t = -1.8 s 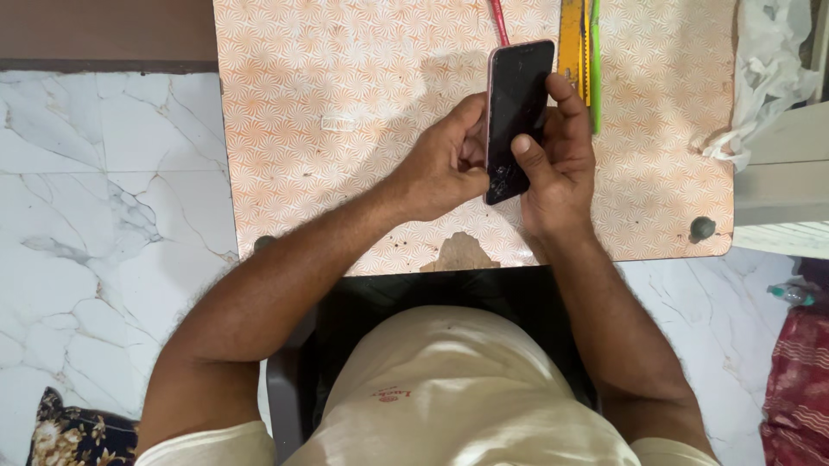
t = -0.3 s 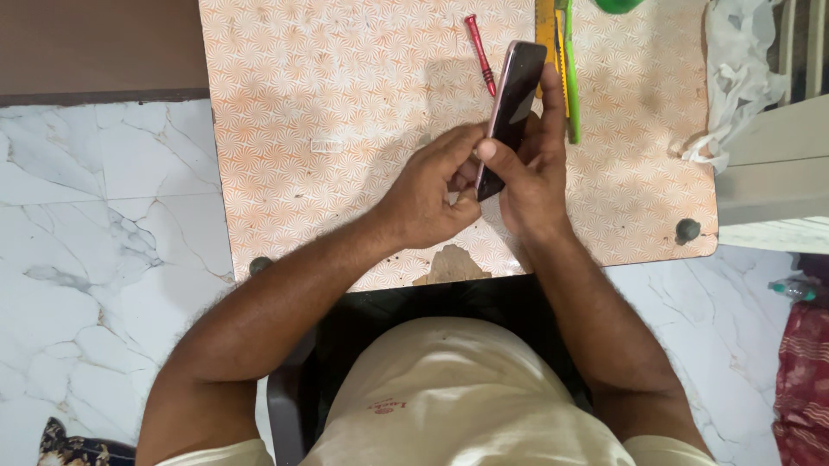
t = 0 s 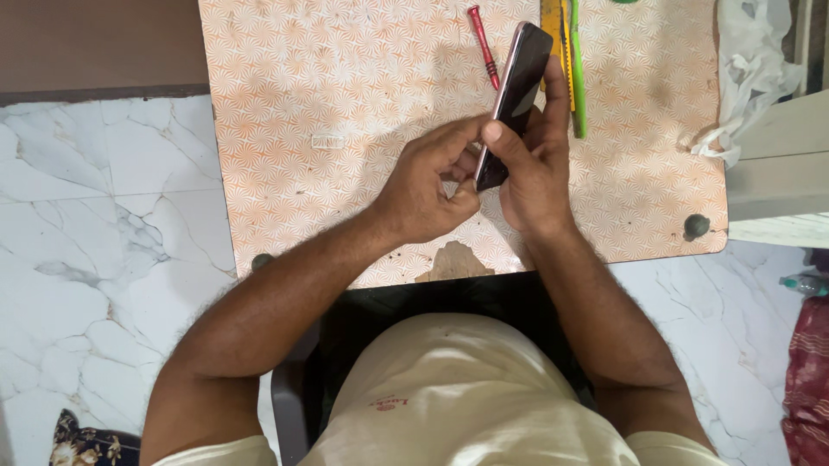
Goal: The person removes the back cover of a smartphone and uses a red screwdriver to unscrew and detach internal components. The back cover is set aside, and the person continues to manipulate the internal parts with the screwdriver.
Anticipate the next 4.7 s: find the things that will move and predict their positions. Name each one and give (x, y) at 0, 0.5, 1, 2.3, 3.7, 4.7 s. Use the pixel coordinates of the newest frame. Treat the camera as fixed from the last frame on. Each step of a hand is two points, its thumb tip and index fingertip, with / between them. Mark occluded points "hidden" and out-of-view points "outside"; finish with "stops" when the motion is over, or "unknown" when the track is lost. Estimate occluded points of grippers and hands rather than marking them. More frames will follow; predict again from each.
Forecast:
black smartphone body: (513, 106) (517, 106) (506, 98) (501, 83) (470, 126) (470, 151)
pink phone back cover: (497, 104) (505, 103) (498, 94) (494, 77) (437, 121) (457, 152)
left hand: (468, 183)/(494, 111) (471, 182)/(494, 117) (465, 172)/(476, 121) (468, 156)/(461, 114) (427, 139)/(442, 59) (435, 133)/(444, 75)
right hand: (488, 128)/(547, 58) (500, 122)/(547, 60) (496, 110)/(531, 61) (486, 104)/(518, 50) (450, 183)/(489, 68) (462, 187)/(471, 89)

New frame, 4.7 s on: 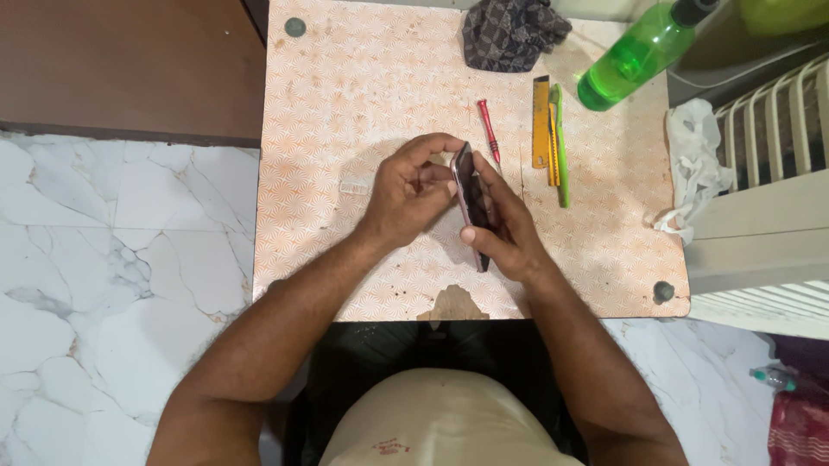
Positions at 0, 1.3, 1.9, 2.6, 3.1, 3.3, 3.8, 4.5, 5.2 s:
black smartphone body: (474, 205) (495, 189) (496, 191) (496, 192) (495, 192) (493, 198) (492, 196) (483, 190) (481, 177)
pink phone back cover: (464, 205) (467, 196) (467, 199) (466, 200) (466, 201) (464, 187) (466, 183) (464, 179) (460, 167)
left hand: (447, 187)/(459, 144) (451, 186)/(473, 151) (452, 188)/(477, 150) (456, 186)/(479, 154) (454, 187)/(477, 154) (473, 202)/(485, 139) (478, 208)/(483, 143) (482, 201)/(477, 140) (483, 191)/(468, 126)
right hand: (466, 234)/(477, 158) (483, 236)/(500, 152) (485, 232)/(507, 149) (483, 234)/(509, 150) (489, 236)/(505, 153) (486, 244)/(495, 161) (496, 244)/(491, 170) (490, 230)/(495, 170) (494, 204)/(503, 185)

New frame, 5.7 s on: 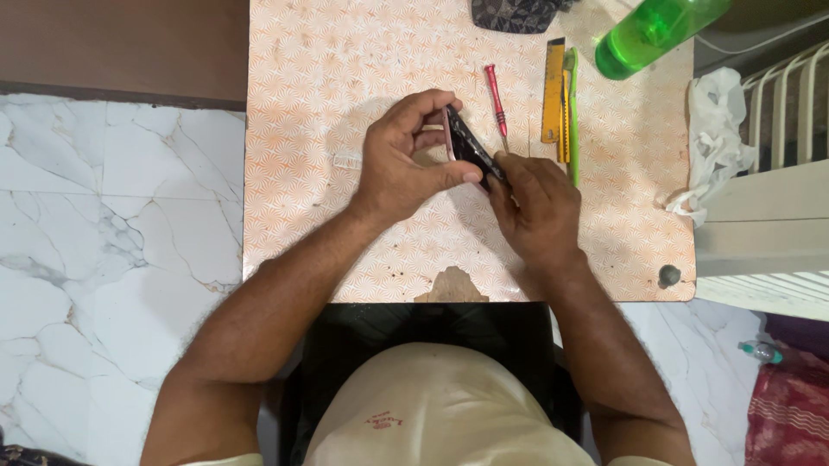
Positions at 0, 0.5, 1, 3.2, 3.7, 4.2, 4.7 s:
black smartphone body: (474, 148) (471, 153) (511, 133) (494, 175) (495, 177) (490, 179) (480, 185)
pink phone back cover: (449, 137) (443, 138) (464, 145) hidden (348, 120) stops
small SIM card tray: (347, 162) (347, 162) (347, 162) hidden hidden (381, 176) (338, 135)
left hand: (479, 172)/(458, 95) (484, 174)/(458, 92) (467, 147)/(446, 71) unknown
right hand: (491, 174)/(501, 151) (485, 175)/(485, 148) (513, 141)/(523, 138) (510, 145)/(498, 134) (510, 149)/(497, 138) (506, 153)/(493, 143) (494, 160)/(484, 152)

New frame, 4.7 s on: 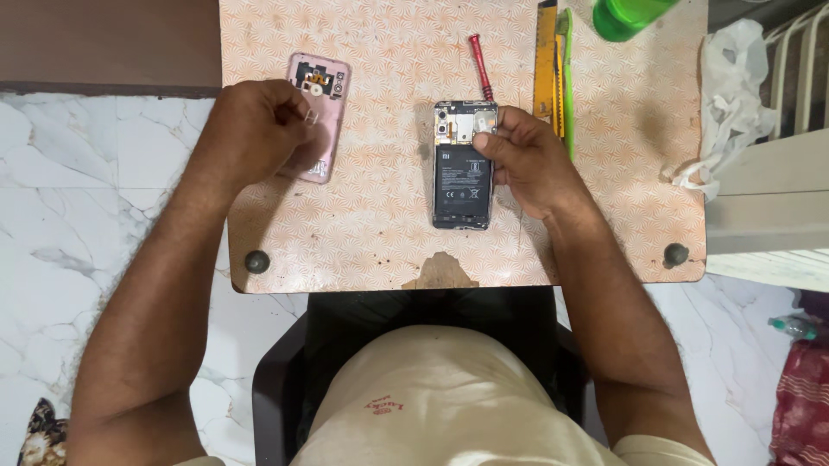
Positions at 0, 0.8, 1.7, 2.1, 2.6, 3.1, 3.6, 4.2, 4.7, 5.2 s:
left hand: (310, 128)/(309, 117) (333, 143)/(283, 96) (434, 255)/(427, 222) (326, 361)/(307, 335) (284, 374)/(255, 360) (296, 378)/(252, 354) (312, 368)/(298, 324) (300, 386)/(285, 340) (335, 314)/(333, 290) (442, 190)/(443, 183)
right hand: (477, 137)/(468, 128) (479, 143)/(486, 105) (547, 165)/(553, 184) (622, 307)/(638, 310) (578, 364)/(600, 347) (574, 381)/(607, 349) (576, 375)/(604, 341) (577, 375)/(602, 346) (586, 297)/(599, 285) (491, 86)/(493, 40)

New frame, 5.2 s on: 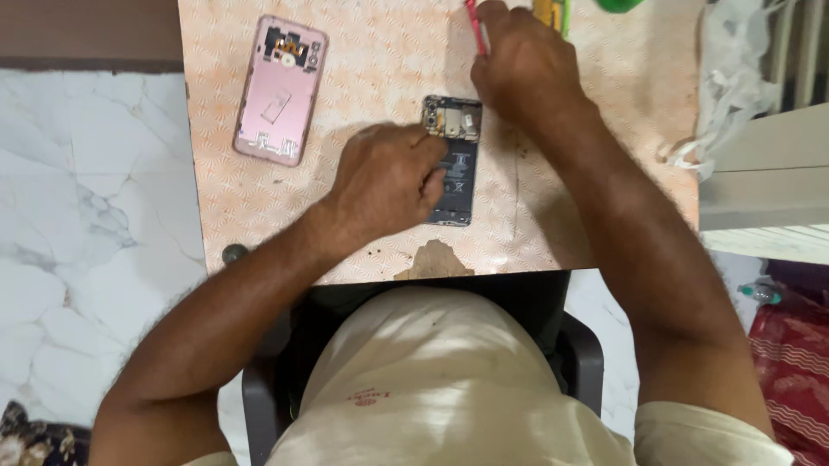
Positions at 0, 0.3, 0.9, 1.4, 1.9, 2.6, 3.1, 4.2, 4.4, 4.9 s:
red screwdriver: (477, 28) (497, 72) (516, 98) (490, 127) (549, 81) (505, 99) (510, 90) (529, 124) (520, 125) (521, 129)
left hand: (431, 172)/(433, 165) (405, 155)/(412, 144) (433, 198)/(427, 156) (444, 189)/(441, 145) (427, 209)/(435, 144) (427, 216)/(432, 147) (425, 208)/(427, 145) (427, 203)/(430, 150) stops
right hand: (482, 57)/(484, 5) (498, 94)/(502, 40) (515, 122)/(520, 83) (506, 143)/(490, 141) (537, 105)/(531, 94) (500, 107)/(497, 102) (504, 107)/(507, 102) (513, 133)/(566, 82) (507, 138)/(550, 80) (506, 139)/(552, 85)

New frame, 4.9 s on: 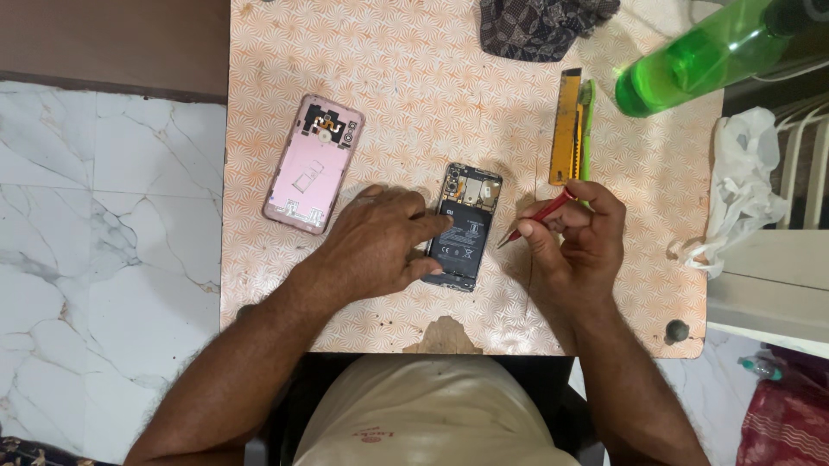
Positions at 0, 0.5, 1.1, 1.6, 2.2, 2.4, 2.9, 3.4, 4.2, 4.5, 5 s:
red screwdriver: (538, 216) (550, 227) (520, 267) (514, 266) (492, 286) (479, 284) stops
right hand: (523, 226)/(571, 185) (540, 233)/(595, 198) (505, 277)/(550, 251) (499, 277)/(539, 253) (489, 303)/(509, 295) (491, 305)/(494, 294) (499, 300)/(496, 294) (506, 293)/(499, 290) (502, 292)/(500, 285) stops

